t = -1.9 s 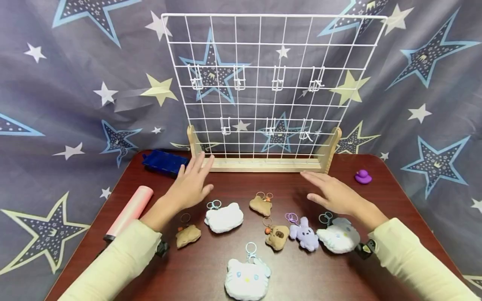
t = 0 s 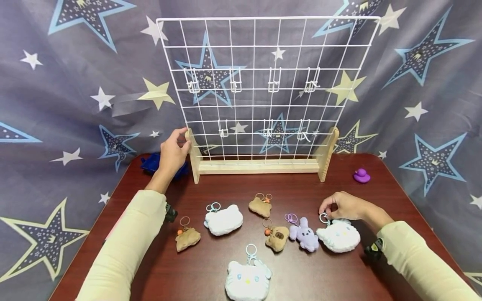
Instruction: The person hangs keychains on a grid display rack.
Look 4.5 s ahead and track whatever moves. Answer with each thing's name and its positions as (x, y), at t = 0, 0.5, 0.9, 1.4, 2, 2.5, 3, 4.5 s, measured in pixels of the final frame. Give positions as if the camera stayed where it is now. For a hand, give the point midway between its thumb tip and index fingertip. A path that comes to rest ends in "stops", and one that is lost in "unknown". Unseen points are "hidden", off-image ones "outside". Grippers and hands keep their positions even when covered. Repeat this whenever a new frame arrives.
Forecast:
white plush cat keychain: (339, 237) (339, 236) (337, 233) (331, 219) (331, 197) (326, 172) (320, 143) (307, 121)
right hand: (319, 216) (319, 213) (322, 205) (328, 192) (331, 169) (331, 145) (326, 114) (320, 96)

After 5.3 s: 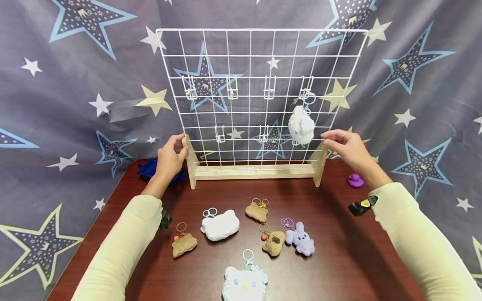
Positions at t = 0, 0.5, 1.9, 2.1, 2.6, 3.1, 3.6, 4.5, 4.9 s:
purple plush bunny keychain: (302, 241) (302, 241) (302, 241) (302, 241) (302, 242) (302, 241) (302, 241) (297, 229) (291, 221)
right hand: (317, 139) (309, 161) (283, 211) (282, 215) (283, 221) (284, 222) (284, 219) (286, 204) (285, 199)

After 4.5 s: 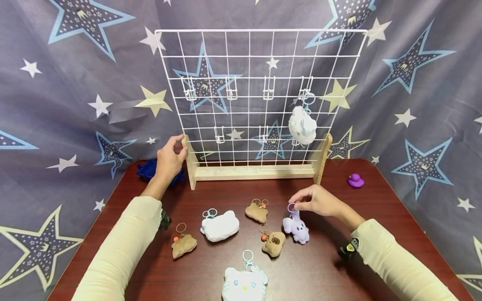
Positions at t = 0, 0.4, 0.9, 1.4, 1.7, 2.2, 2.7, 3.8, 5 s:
purple plush bunny keychain: (297, 230) (291, 221) (284, 202) (278, 185) (275, 174) (273, 147) (270, 130) (267, 123) (267, 119)
right hand: (286, 204) (285, 199) (283, 183) (279, 162) (276, 149) (273, 120) (271, 101) (272, 93) (269, 135)

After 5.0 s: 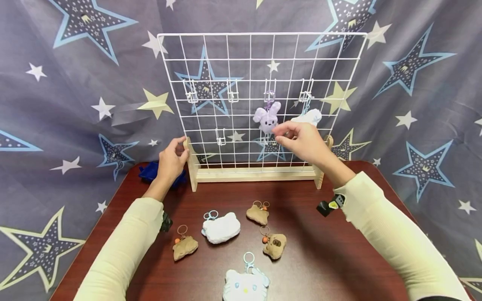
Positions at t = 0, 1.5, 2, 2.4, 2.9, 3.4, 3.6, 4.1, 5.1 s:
right hand: (270, 136) (267, 202) (265, 220) (263, 225) (260, 227) (259, 228) (259, 228) (263, 228) (268, 220)

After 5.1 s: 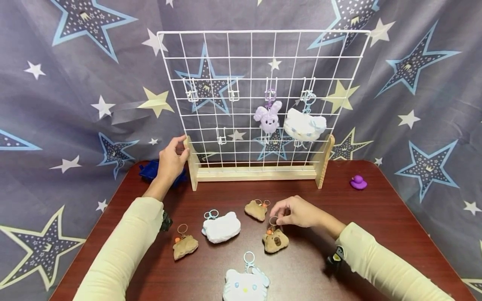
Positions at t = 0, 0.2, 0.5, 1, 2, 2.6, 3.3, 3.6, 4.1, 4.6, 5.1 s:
brown plush capybara keychain: (276, 241) (275, 238) (274, 236) (270, 225) (264, 207) (257, 196) (245, 171) (241, 161) (237, 137) (232, 125) (230, 122)
right hand: (269, 220) (268, 218) (268, 216) (269, 211) (262, 193) (255, 179) (243, 154) (240, 138) (235, 114) (231, 103) (228, 101)

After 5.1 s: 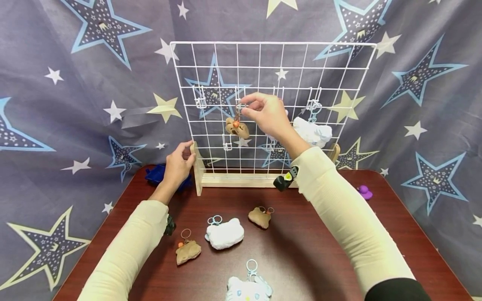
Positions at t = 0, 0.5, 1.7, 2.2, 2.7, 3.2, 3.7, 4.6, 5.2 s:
right hand: (236, 108) (243, 111) (262, 148) (266, 163) (263, 179) (261, 192) (257, 202) (258, 209) (259, 205)

